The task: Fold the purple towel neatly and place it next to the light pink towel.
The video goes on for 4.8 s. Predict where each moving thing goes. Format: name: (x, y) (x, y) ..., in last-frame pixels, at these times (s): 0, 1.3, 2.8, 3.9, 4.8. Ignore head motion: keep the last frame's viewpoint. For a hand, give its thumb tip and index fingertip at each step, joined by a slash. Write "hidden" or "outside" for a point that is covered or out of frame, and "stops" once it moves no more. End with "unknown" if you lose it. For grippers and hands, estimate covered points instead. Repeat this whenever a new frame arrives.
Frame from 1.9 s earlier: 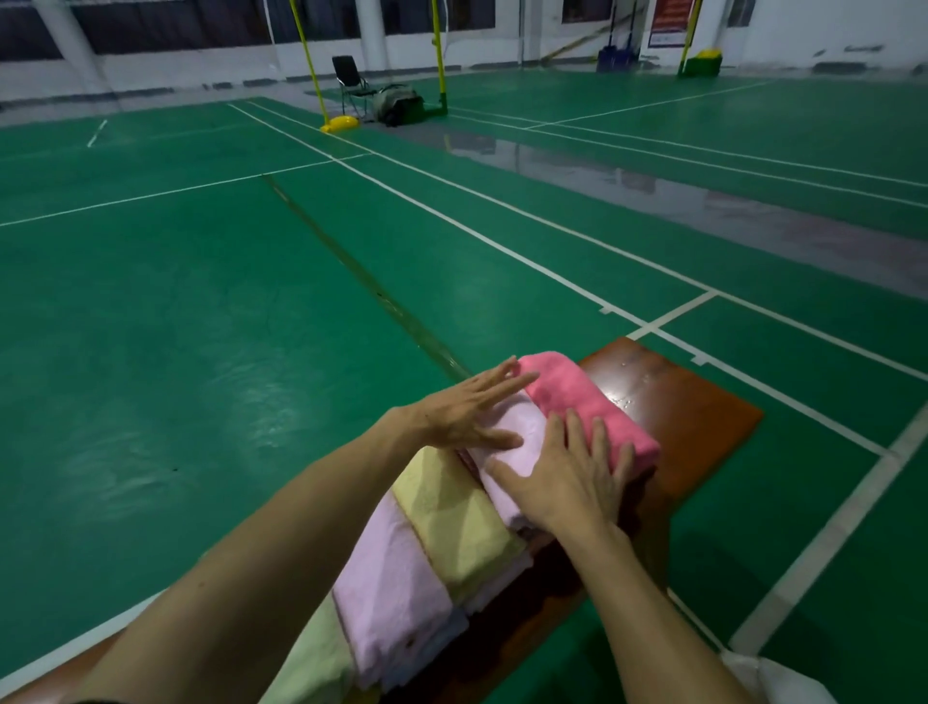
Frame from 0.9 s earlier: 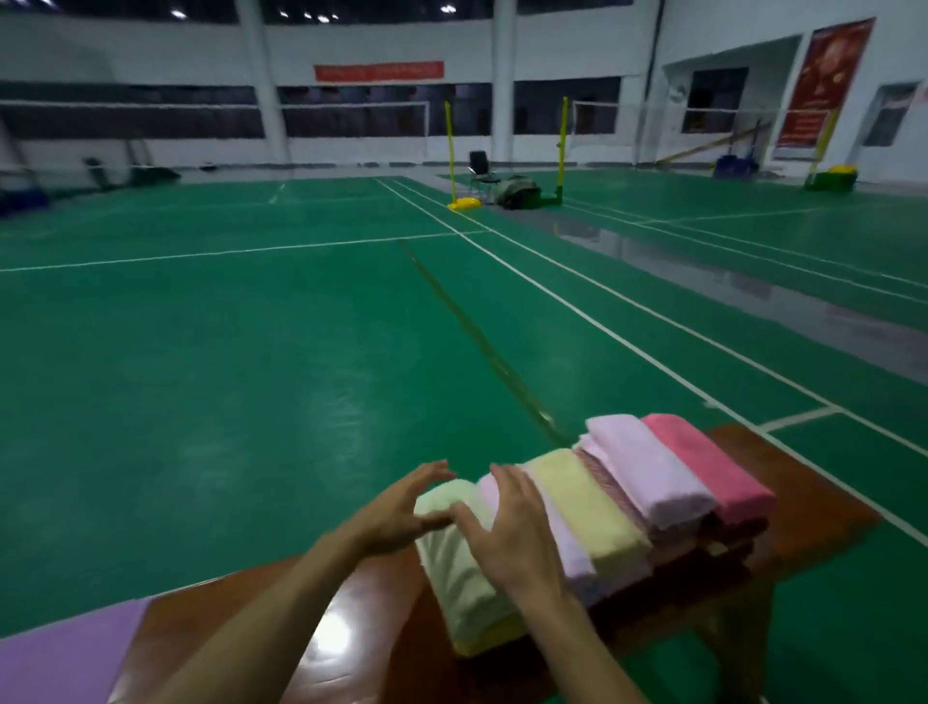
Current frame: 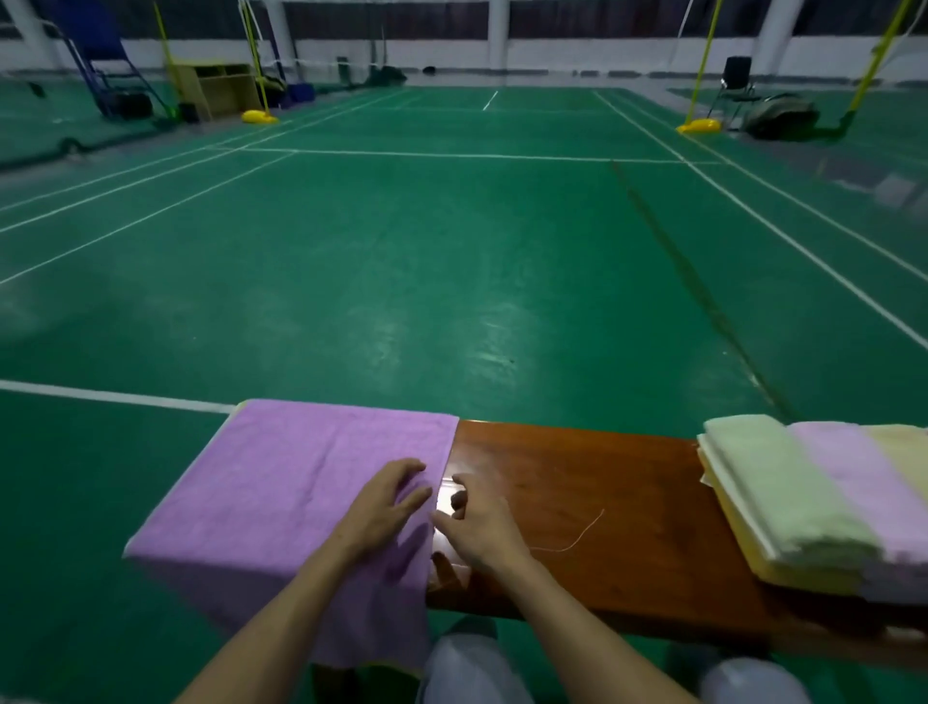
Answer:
purple towel: (297, 501) (300, 510) (560, 519) (549, 568) (531, 565)
left hand: (434, 488)/(425, 466) (403, 456)/(414, 450) (609, 455)/(613, 435) (594, 525)/(601, 501) (545, 533)/(539, 519)
right hand: (431, 510)/(450, 481) (407, 494)/(422, 456) (668, 445)/(691, 408) (578, 537)/(590, 479) (560, 573)/(560, 490)

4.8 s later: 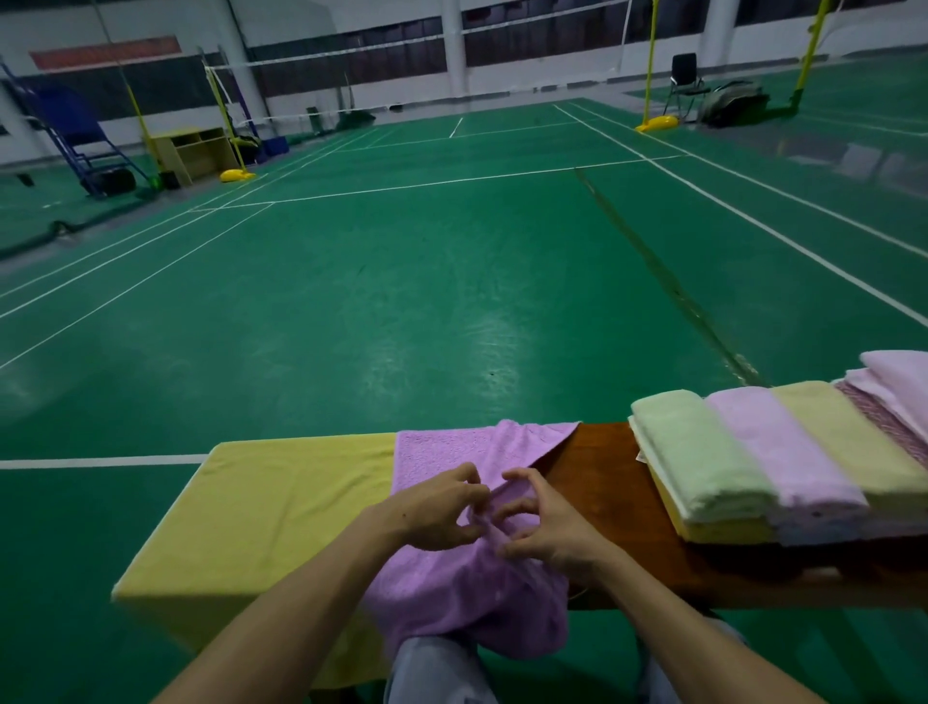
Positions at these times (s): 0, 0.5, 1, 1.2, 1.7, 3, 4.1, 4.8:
purple towel: (471, 552) (457, 533) (447, 526) (445, 527) (468, 527) (479, 528) stops
left hand: (485, 522)/(481, 510) (426, 493)/(412, 500) (373, 491)/(366, 498) (361, 498)/(352, 505) (311, 500)/(313, 501) (349, 493)/(349, 484) stops
right hand: (496, 555)/(494, 482) (499, 512)/(500, 491) (485, 492)/(500, 477) (470, 474)/(480, 473) (484, 453)/(490, 457) (553, 471)/(556, 473) (574, 501)/(579, 485) (573, 498)/(578, 502)

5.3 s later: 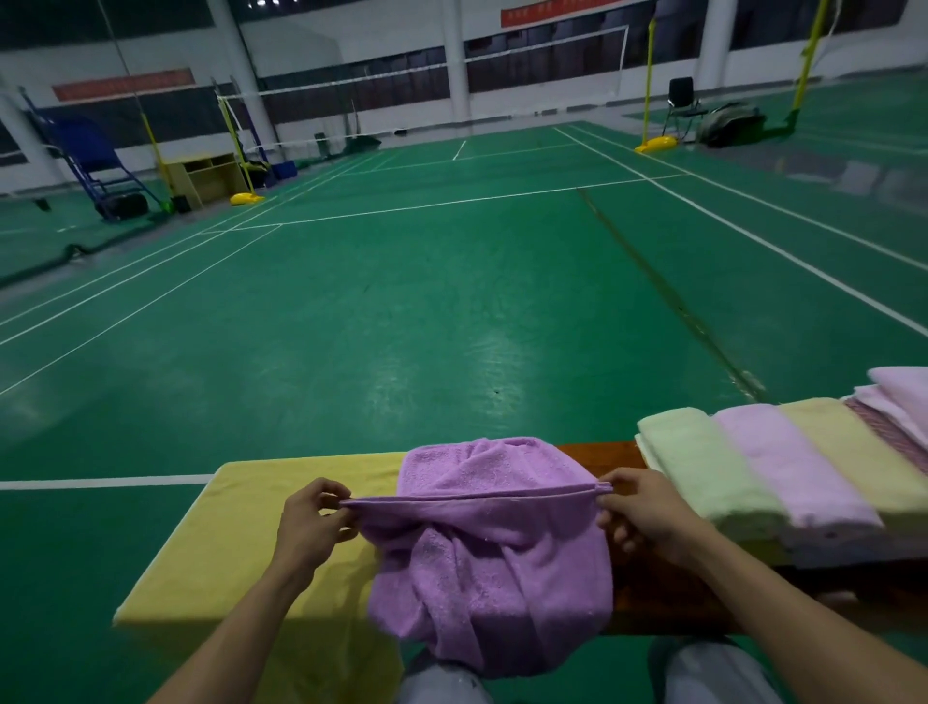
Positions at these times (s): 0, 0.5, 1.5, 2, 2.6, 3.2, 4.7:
purple towel: (490, 549) (502, 540) (518, 400) (512, 413) (506, 477) (530, 547) (532, 521)
left hand: (353, 513)/(350, 500) (378, 485)/(378, 472) (430, 378)/(429, 376) (403, 407)/(408, 404) (370, 496)/(375, 501) (360, 516)/(374, 522) (422, 456)/(419, 445)
right hand: (600, 498)/(593, 497) (615, 447)/(604, 442) (600, 354)/(597, 346) (611, 380)/(608, 378) (646, 473)/(644, 472) (680, 487)/(678, 493) (649, 455)/(636, 444)

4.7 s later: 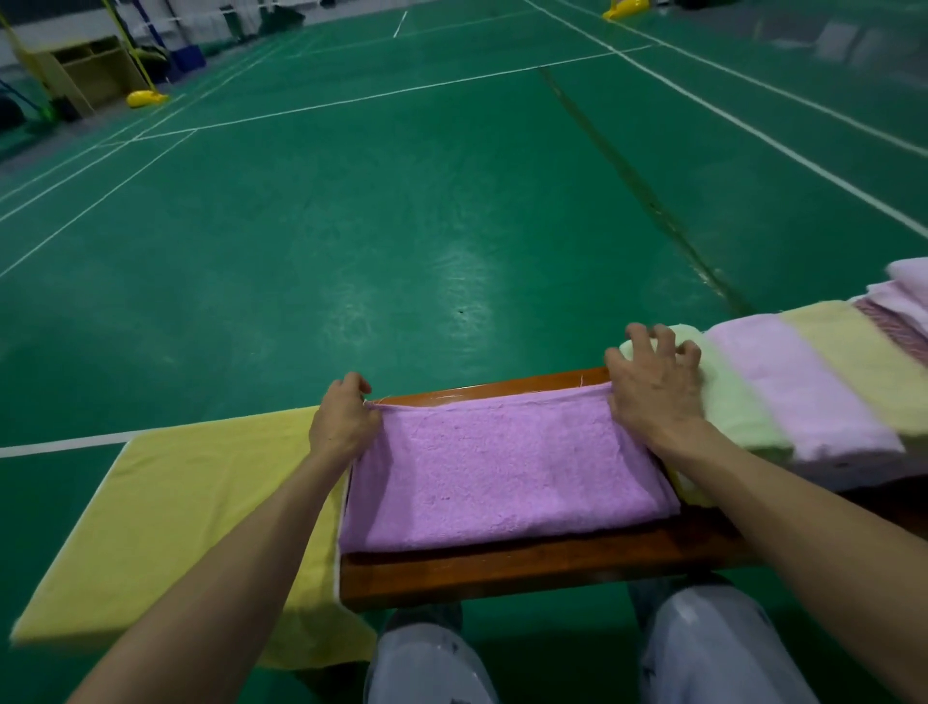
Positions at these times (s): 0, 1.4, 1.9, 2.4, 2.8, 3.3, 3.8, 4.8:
purple towel: (505, 469) (520, 470) (464, 477) (426, 469) (416, 469) (436, 476) (470, 489) (503, 488)
left hand: (372, 406)/(368, 393) (571, 399)/(588, 403) (471, 397)/(496, 397) (395, 412)/(390, 396) (385, 420)/(387, 406) (432, 450)/(448, 412) (467, 484)/(450, 422) (501, 524)/(463, 423)
right hand: (635, 386)/(621, 373) (610, 483)/(640, 429) (560, 478)/(584, 441) (350, 527)/(360, 483) (359, 520)/(361, 487) (419, 478)/(468, 429) (468, 507)/(483, 404) (515, 524)/(512, 410)

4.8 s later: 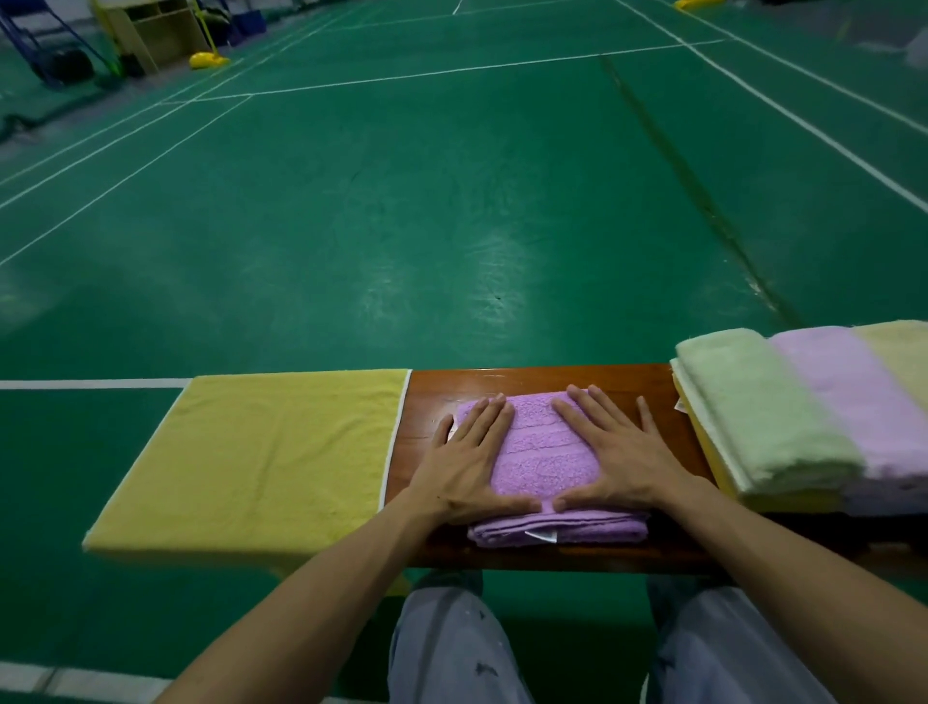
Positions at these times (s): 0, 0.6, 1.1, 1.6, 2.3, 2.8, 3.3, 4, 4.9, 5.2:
purple towel: (544, 467) (552, 466) (550, 465) (551, 485) (562, 509) (549, 500) (555, 512) (908, 345) outside outside
left hand: (538, 501)/(508, 402) (487, 418)/(473, 400) (484, 411)/(482, 397) (481, 435)/(471, 432) (550, 458)/(528, 427) (510, 494)/(497, 448) (502, 519)/(513, 479) (788, 308)/(839, 286) outside outside
right hand: (556, 502)/(558, 394) (559, 377)/(576, 364) (570, 376)/(589, 372) (592, 421)/(612, 396) (542, 474)/(543, 421) (572, 491)/(556, 449) (586, 526)/(563, 469) (908, 395)/outside outside outside

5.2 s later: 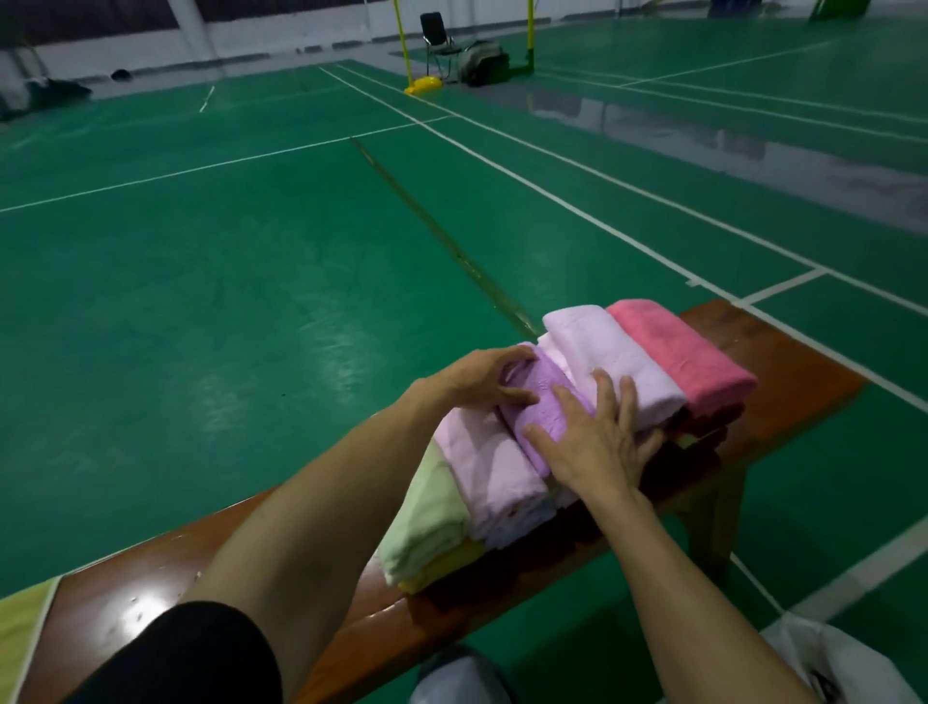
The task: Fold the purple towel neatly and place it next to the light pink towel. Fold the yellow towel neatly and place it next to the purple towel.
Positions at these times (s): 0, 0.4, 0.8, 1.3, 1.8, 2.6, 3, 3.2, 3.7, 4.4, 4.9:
purple towel: (542, 404) (517, 416) stops
yellow towel with white trim: (22, 631) (22, 631) (22, 631) outside outside (152, 667) (149, 699) outside (153, 686) (216, 648) (211, 662)
left hand: (537, 396)/(534, 351) (352, 456)/(351, 413) (25, 676)/(36, 629) outside outside (244, 577)/(272, 537) (185, 650)/(181, 641) (135, 663)/(122, 672) outside outside outside
right hand: (526, 421)/(555, 379) (347, 464)/(386, 411) outside/(51, 672) outside outside (232, 581)/(254, 549) (167, 667)/(203, 621) (151, 669)/(182, 644) (132, 669)/(164, 655) (151, 587)/(164, 543) (175, 555)/(181, 540)

